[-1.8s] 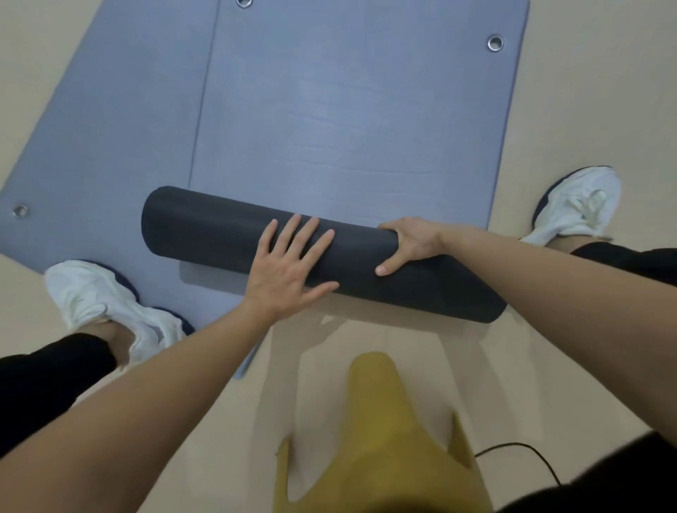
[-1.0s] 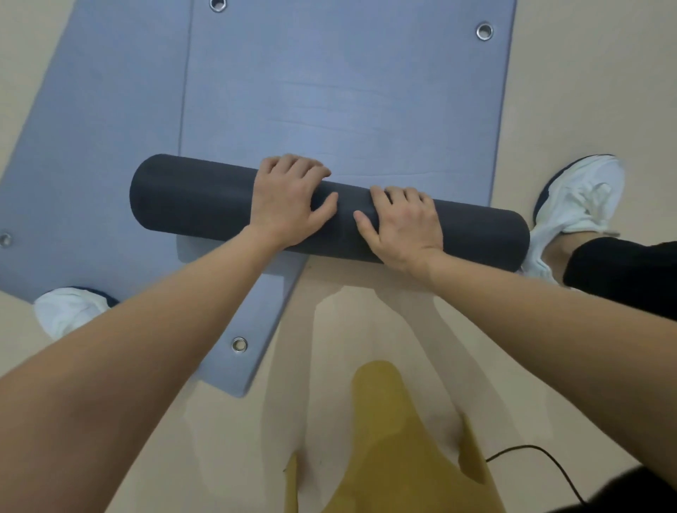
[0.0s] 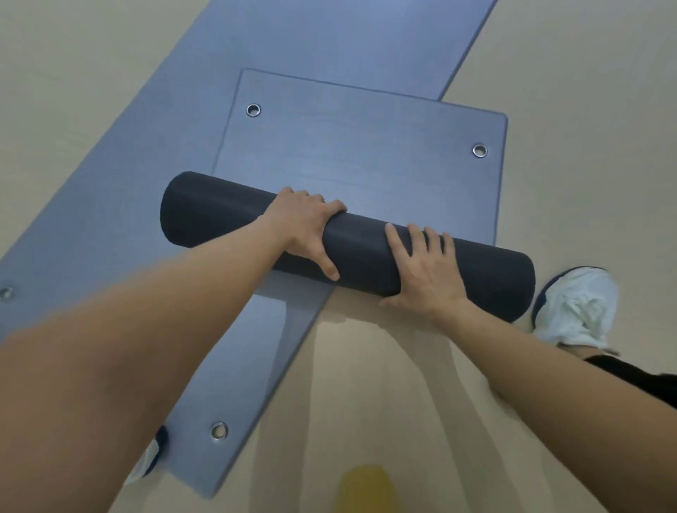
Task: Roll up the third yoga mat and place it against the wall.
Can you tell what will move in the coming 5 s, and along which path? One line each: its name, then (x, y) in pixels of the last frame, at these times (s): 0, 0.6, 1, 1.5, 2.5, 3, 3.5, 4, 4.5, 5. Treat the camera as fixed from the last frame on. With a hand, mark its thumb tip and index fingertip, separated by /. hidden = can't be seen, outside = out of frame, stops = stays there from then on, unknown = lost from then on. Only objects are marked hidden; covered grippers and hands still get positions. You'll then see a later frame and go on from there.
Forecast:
blue yoga mat with black underside: (351, 227) (288, 338) (287, 341) (284, 312) (294, 263) (291, 228) (289, 227) (265, 200) (257, 183) (258, 185)
left hand: (343, 279)/(344, 212) (294, 406)/(276, 331) (280, 415)/(252, 332) (277, 341)/(257, 282) (304, 315)/(276, 235) (300, 261)/(285, 189) (311, 260)/(289, 202) (300, 269)/(260, 246) (354, 264)/(339, 267) (283, 284)/(250, 266)
right hand: (379, 302)/(395, 226) (347, 403)/(327, 326) (344, 393)/(329, 312) (323, 363)/(342, 308) (357, 281)/(381, 233) (385, 230)/(420, 192) (394, 233)/(423, 187) (348, 265)/(381, 256) (364, 275)/(382, 224) (324, 285)/(315, 286)

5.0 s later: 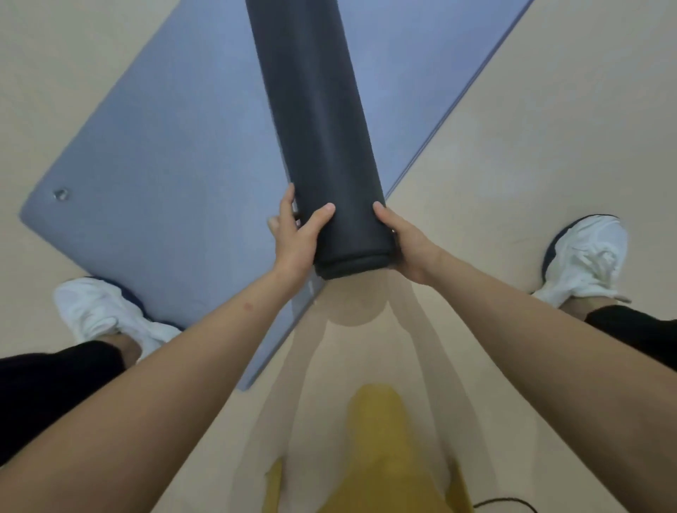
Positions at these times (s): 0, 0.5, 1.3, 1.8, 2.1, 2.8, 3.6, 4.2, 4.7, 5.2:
blue yoga mat with black underside: (315, 100) (333, 88) (307, 107) (237, 58) outside outside hidden outside outside outside
left hand: (330, 206)/(297, 187) (352, 228)/(318, 202) (185, 236)/(217, 200) unknown
right hand: (368, 211)/(356, 215) (375, 217)/(387, 200) (230, 230)/(314, 67) unknown

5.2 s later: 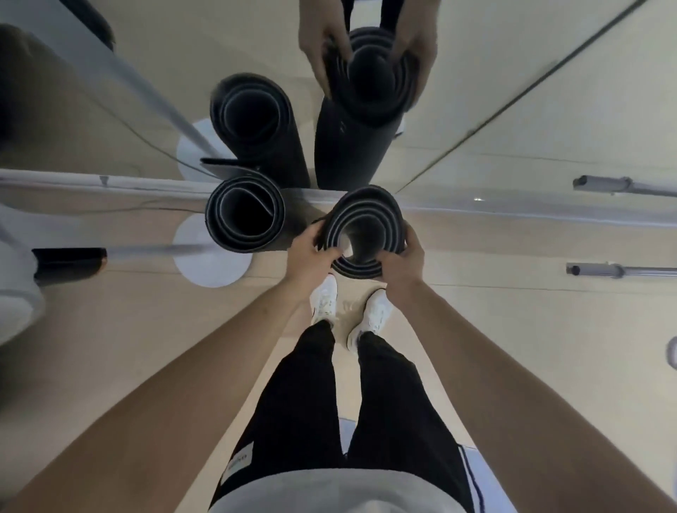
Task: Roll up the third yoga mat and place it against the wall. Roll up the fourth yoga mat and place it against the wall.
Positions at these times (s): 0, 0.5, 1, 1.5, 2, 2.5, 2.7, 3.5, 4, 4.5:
blue yoga mat with black underside: (362, 231) (321, 216) (329, 212) (329, 212) (329, 212) (329, 212) (329, 212) hidden hidden hidden
blue yoga mat with black underside: (481, 481) (481, 481) (481, 481) (481, 481) (481, 481) (481, 481) (481, 481) (481, 481) (331, 499) outside
left hand: (345, 251)/(340, 224) (333, 249)/(323, 217) (326, 266)/(329, 246) (391, 394)/(405, 398) outside outside outside (276, 511)/(289, 504) (282, 474)/(292, 479) (293, 506)/(301, 486)
right hand: (375, 261)/(386, 221) (352, 242)/(363, 216) (381, 265)/(377, 248) (455, 407)/(460, 386) outside outside outside outside (268, 496)/(286, 497) outside

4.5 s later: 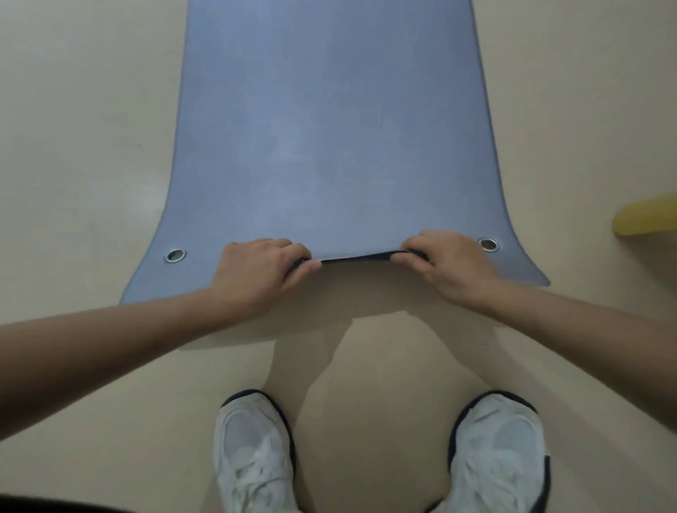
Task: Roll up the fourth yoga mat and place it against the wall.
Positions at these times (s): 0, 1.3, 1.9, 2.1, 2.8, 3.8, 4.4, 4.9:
blue yoga mat with black underside: (330, 111) (332, 68) (333, 73) (334, 81) (336, 138) (330, 109) (329, 103) (321, 63)
left hand: (317, 262)/(305, 259) (303, 169)/(291, 160) (309, 206)/(273, 187) (311, 212)/(271, 197) (303, 266)/(272, 260) (312, 236)/(301, 198) (308, 217)/(296, 171) (310, 198)/(300, 127)
right hand: (391, 253)/(406, 256) (353, 222)/(362, 176) (354, 191)/(382, 168) (362, 213)/(398, 189) (354, 251)/(387, 260) (375, 261)/(390, 193) (365, 207)/(378, 166) (337, 149)/(363, 114)

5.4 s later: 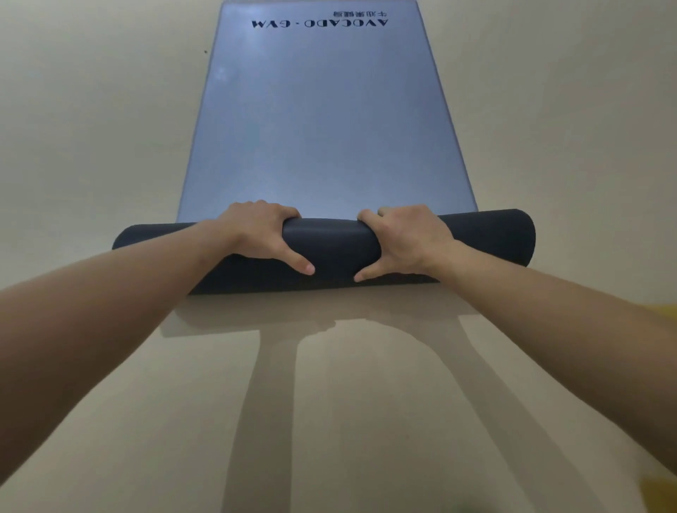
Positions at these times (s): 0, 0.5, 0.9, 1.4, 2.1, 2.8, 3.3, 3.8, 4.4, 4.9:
blue yoga mat with black underside: (326, 153) (331, 274) (332, 286) (328, 264) (331, 243) (327, 219) (329, 204) (324, 183) (335, 266) (349, 383)
left hand: (319, 268)/(302, 233) (332, 430)/(310, 397) (345, 488)/(324, 380) (338, 415)/(329, 332) (336, 362)/(318, 303) (319, 248)/(311, 222) (328, 302)/(312, 224) (335, 259)/(318, 187) (324, 330)/(320, 299) (352, 446)/(338, 387)
right hand: (353, 279)/(367, 224) (384, 426)/(392, 378) (383, 413)/(390, 379) (354, 395)/(364, 336) (358, 327)/(369, 290) (361, 323)/(377, 247) (355, 266)/(366, 202) (372, 263)/(383, 187) (385, 324)/(390, 285) (411, 441)/(404, 410)

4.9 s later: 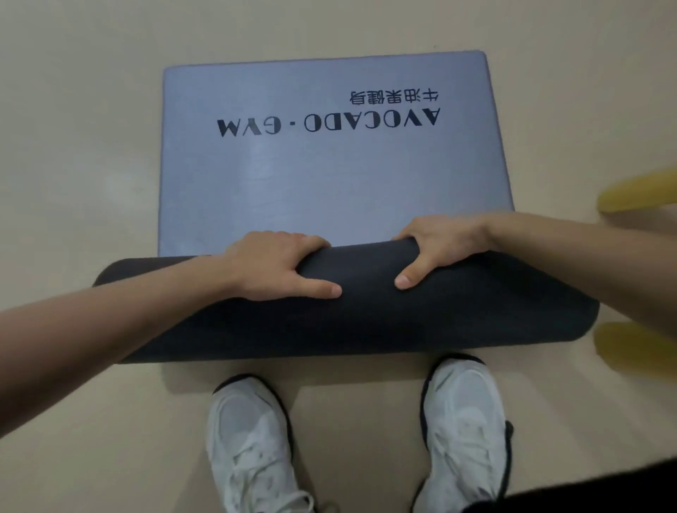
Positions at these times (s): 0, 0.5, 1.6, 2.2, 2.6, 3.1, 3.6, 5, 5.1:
blue yoga mat with black underside: (338, 243) (334, 244) (336, 204) (331, 171) (327, 147) (331, 122) (333, 101) (318, 190) (319, 182)
left hand: (340, 285)/(329, 252) (360, 292)/(343, 232) (342, 252)/(329, 199) (341, 134)/(327, 129) (329, 174)/(315, 124) (333, 115)/(322, 69) (331, 157)/(335, 48) (342, 251)/(337, 139) (336, 226)/(334, 114)
right hand: (394, 286)/(390, 269) (384, 257)/(386, 232) (366, 209)/(372, 187) (374, 194)/(393, 134) (372, 131)/(381, 103) (375, 157)/(412, 93) (382, 155)/(399, 55) (408, 143)/(419, 115) (439, 133)/(447, 102)

